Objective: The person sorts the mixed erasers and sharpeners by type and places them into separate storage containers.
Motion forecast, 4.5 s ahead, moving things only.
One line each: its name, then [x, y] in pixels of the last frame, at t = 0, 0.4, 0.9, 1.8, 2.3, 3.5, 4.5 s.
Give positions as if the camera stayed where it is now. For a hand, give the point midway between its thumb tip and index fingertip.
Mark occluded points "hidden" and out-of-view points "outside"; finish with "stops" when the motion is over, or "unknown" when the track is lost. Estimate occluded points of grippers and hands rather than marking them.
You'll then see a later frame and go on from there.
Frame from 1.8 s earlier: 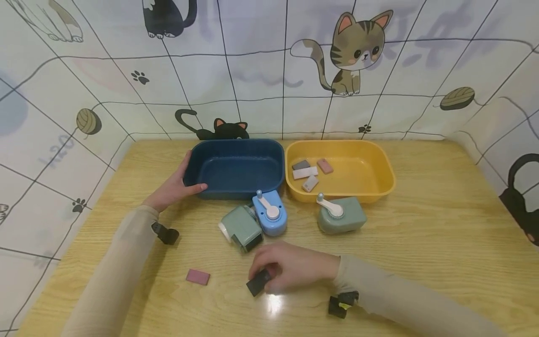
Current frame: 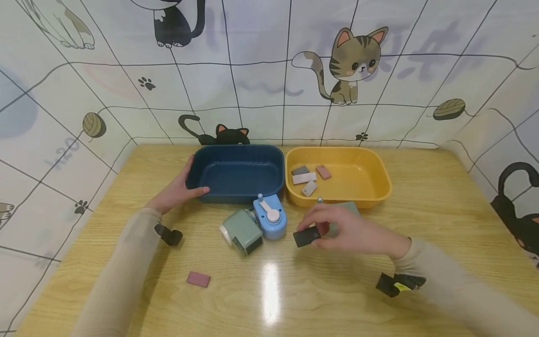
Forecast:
black eraser: [307, 236] [315, 226] [325, 214] [334, 198] [340, 190] [338, 177] [328, 193]
right hand: [309, 239] [317, 229] [326, 217] [338, 201] [345, 192] [342, 179] [330, 175]

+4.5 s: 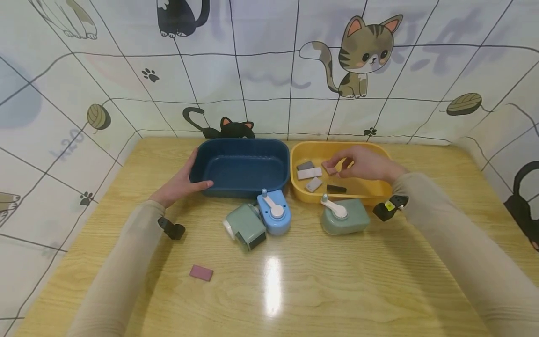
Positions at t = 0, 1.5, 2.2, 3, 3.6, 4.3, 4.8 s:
right hand: [337, 171] [329, 186] [321, 197] [311, 213] [305, 226] [292, 244] [285, 252]

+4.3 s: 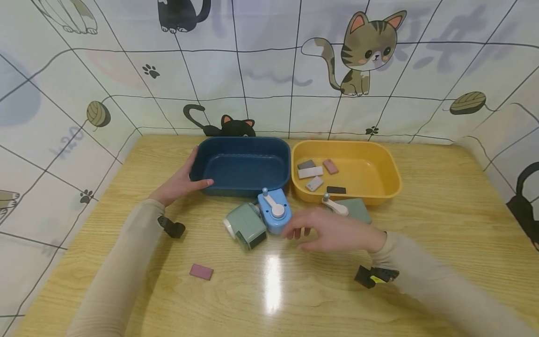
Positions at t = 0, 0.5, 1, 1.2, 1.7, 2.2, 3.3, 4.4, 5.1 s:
right hand: [293, 243] [286, 251] [278, 262] [274, 267] [261, 277] [249, 282] [223, 283] [204, 284] [201, 285]

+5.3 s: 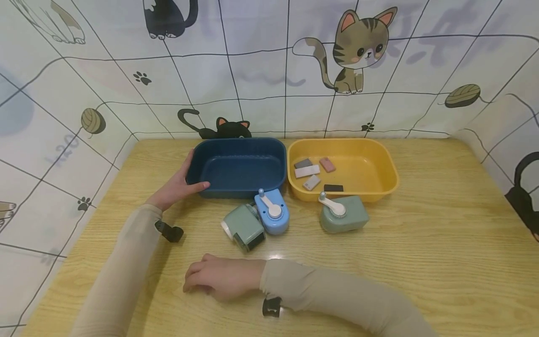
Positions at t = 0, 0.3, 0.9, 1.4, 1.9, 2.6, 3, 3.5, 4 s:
magenta eraser: [202, 288] [203, 286] [206, 282] [215, 278] [221, 266] [240, 244] [263, 226] [285, 215] [298, 206]
right hand: [196, 292] [197, 290] [204, 284] [212, 280] [219, 269] [238, 245] [261, 228] [285, 217] [298, 207]

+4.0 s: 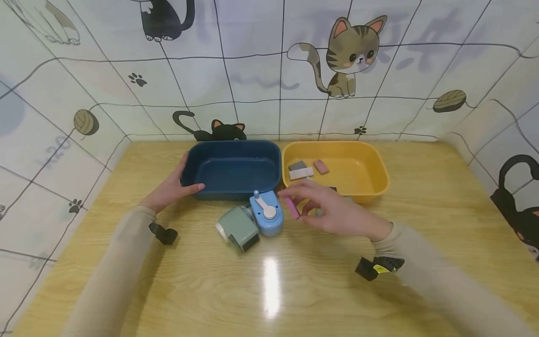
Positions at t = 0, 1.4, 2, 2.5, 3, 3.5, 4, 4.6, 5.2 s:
magenta eraser: [292, 207] [325, 176] [339, 168] [339, 169] [335, 178] stops
right hand: [292, 208] [327, 178] [341, 171] [342, 171] [341, 171] [343, 177] [341, 186] [337, 206] [336, 214]

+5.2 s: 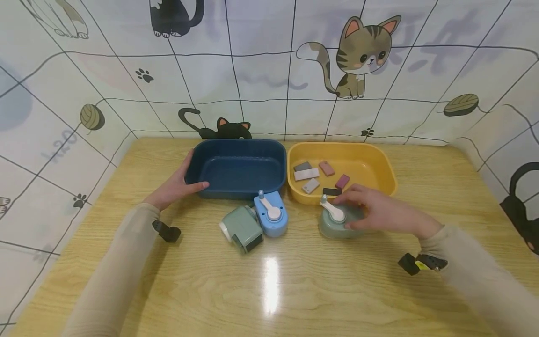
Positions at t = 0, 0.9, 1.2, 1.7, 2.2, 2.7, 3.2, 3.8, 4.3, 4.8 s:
green pencil sharpener with white crank: [342, 219] [341, 223] [340, 224] [338, 223] [332, 215] [326, 207] [319, 195] [311, 185] [305, 177] [298, 171]
right hand: [342, 218] [339, 223] [338, 224] [334, 222] [329, 215] [322, 206] [317, 194] [308, 183] [301, 176] [296, 168]

